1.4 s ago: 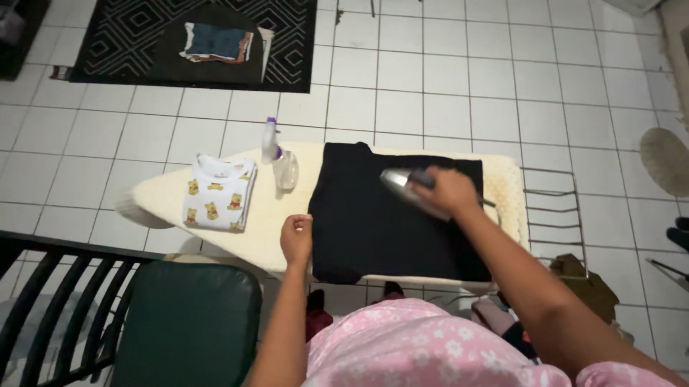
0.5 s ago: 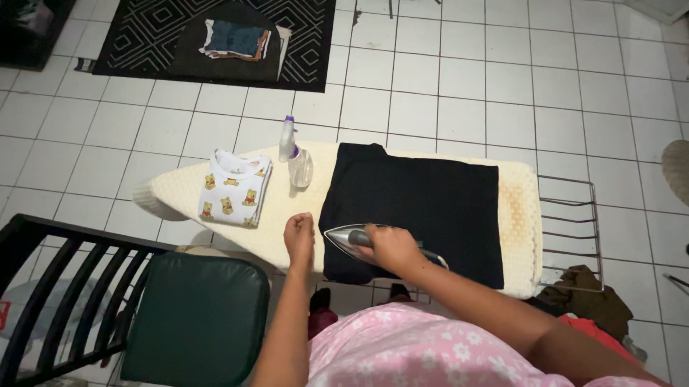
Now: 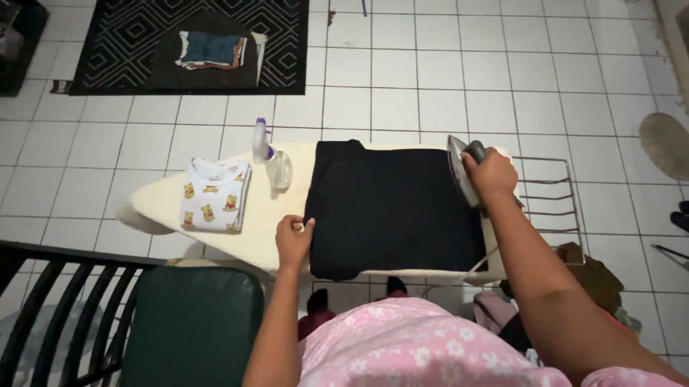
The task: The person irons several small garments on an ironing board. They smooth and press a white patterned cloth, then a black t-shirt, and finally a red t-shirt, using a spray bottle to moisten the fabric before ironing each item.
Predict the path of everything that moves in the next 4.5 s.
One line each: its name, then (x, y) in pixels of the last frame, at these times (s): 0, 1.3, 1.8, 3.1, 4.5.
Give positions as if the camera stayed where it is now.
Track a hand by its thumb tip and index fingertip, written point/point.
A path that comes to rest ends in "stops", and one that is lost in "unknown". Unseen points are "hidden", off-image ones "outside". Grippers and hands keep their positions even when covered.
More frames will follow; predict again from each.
clothes iron: (469, 171) (326, 239) (446, 211) (529, 205) (545, 208)
black t-shirt with bicycle print: (394, 211) (394, 211) (394, 211) (394, 211) (393, 182)
left hand: (313, 220)/(300, 221) (271, 208)/(267, 203) (342, 227)/(332, 203) (334, 232)/(329, 214) (310, 184)/(312, 178)
right hand: (459, 156)/(480, 163) (314, 242)/(327, 231) (444, 199)/(463, 207) (531, 185)/(551, 194) (481, 193)/(480, 198)

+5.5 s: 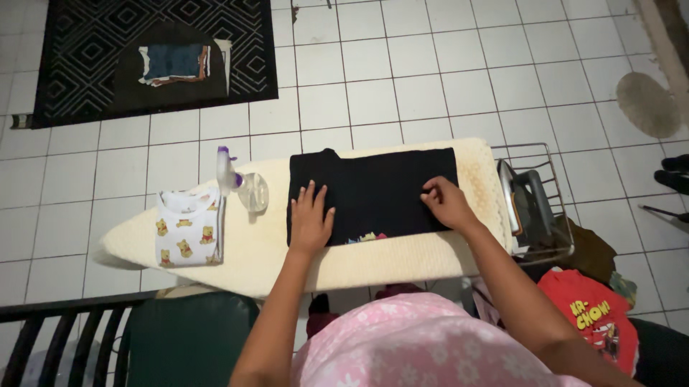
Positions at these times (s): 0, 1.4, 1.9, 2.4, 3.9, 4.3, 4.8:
clothes iron: (525, 203) (525, 203) (525, 203) (525, 203) (525, 203) (525, 203) (513, 211)
black t-shirt with bicycle print: (372, 197) (380, 202) (375, 205) (369, 209) (327, 214) (327, 220) (327, 220)
left hand: (330, 209)/(321, 187) (319, 226)/(322, 212) (338, 205)/(323, 178) (321, 236)/(306, 227) (331, 222)/(312, 192) (302, 233)/(281, 213) (287, 244)/(273, 230)
right hand: (431, 195)/(434, 188) (463, 181)/(454, 177) (417, 197)/(423, 173) (437, 195)/(463, 192) (346, 228)/(366, 189) (457, 195)/(484, 177) (509, 191)/(530, 192)

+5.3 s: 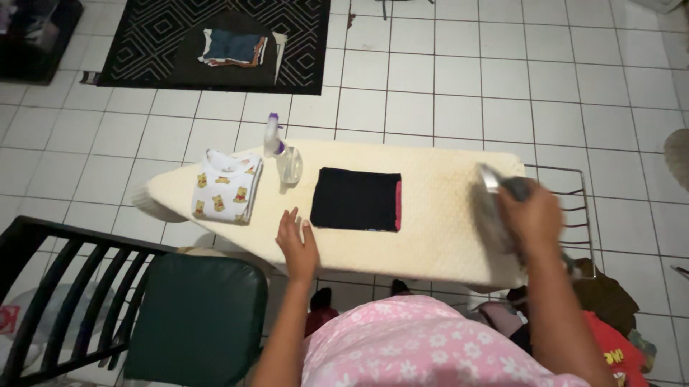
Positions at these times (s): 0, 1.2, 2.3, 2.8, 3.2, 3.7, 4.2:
clothes iron: (504, 211) (343, 214) (467, 206) (467, 206) (469, 200) (415, 198) (396, 177)
black t-shirt with bicycle print: (356, 200) (356, 200) (359, 198) (400, 174) (386, 204) (379, 206) (379, 206)
left hand: (307, 224)/(297, 210) (305, 222)/(301, 203) (344, 222)/(344, 203) (332, 216)/(331, 198) (357, 226)/(347, 203) (380, 249)/(347, 204) (380, 247)/(348, 203)
right hand: (499, 193)/(515, 186) (338, 209)/(354, 202) (390, 188)/(401, 185) (367, 191)/(367, 179) (452, 187)/(478, 165) (413, 186)/(426, 177) (386, 166)/(400, 159)

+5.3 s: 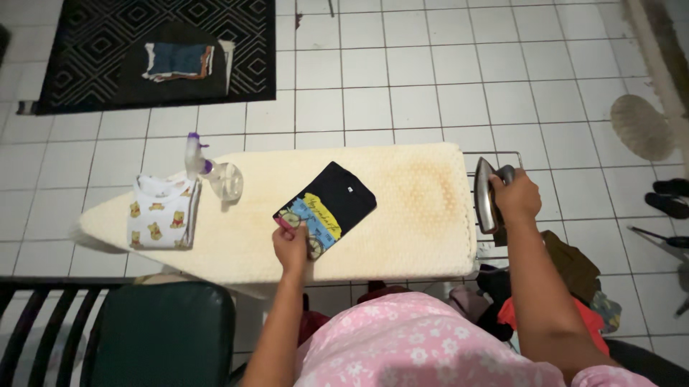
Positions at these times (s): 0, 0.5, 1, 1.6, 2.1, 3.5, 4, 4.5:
clothes iron: (492, 195) (488, 199) (478, 203) stops
black t-shirt with bicycle print: (325, 210) (316, 221) (224, 264) (77, 223) (145, 206) (137, 215) stops
left hand: (304, 224)/(290, 225) (299, 226)/(304, 218) (229, 259)/(241, 243) (126, 223)/(139, 206) (166, 225)/(176, 220) (230, 229)/(230, 210) (232, 229)/(237, 209) (242, 240)/(249, 222)
right hand: (490, 178)/(510, 180) (487, 178)/(509, 181) (461, 195)/(482, 186) (155, 196)/(161, 182) (216, 214)/(230, 194) (289, 213)/(285, 204) (353, 197)/(356, 193) (330, 202)/(333, 207)

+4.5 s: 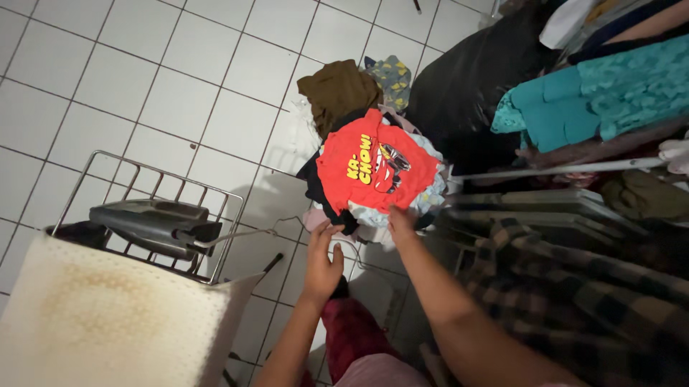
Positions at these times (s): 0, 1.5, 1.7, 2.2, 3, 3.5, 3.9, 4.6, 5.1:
red t-shirt: (376, 167) (433, 209) (415, 217) (420, 192) (405, 211) (425, 188) (422, 172) (410, 177) (416, 179)
left hand: (336, 247)/(340, 227) (348, 186)/(346, 183) (355, 170)/(354, 174) (416, 135)/(412, 145) (398, 156)/(396, 162) (329, 186)/(312, 178) (343, 148)/(322, 137) (359, 211)/(353, 209) (371, 229)/(364, 242)
right hand: (388, 198)/(391, 201) (533, 164)/(527, 147) (545, 156)/(531, 150) (427, 185)/(424, 176) (397, 205)/(389, 206) (504, 113)/(498, 112) (493, 100)/(488, 100) (469, 195)/(471, 194) (489, 200)/(497, 202)

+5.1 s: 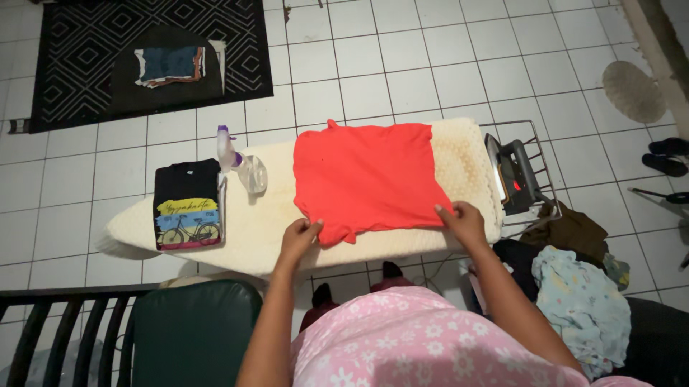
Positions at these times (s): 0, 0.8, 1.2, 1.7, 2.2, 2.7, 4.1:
red t-shirt: (368, 180) (362, 183) (365, 85) (371, 190) stops
left hand: (320, 222)/(312, 233) (298, 205)/(305, 208) (280, 96)/(271, 80) (317, 231)/(308, 214) (345, 214)/(337, 196) (371, 225)/(318, 190) (343, 178)/(330, 159)
right hand: (437, 209)/(446, 213) (424, 207)/(423, 212) (457, 90)/(466, 71) (442, 214)/(439, 199) (407, 204)/(403, 197) (354, 170)/(355, 164) (391, 144)/(386, 138)

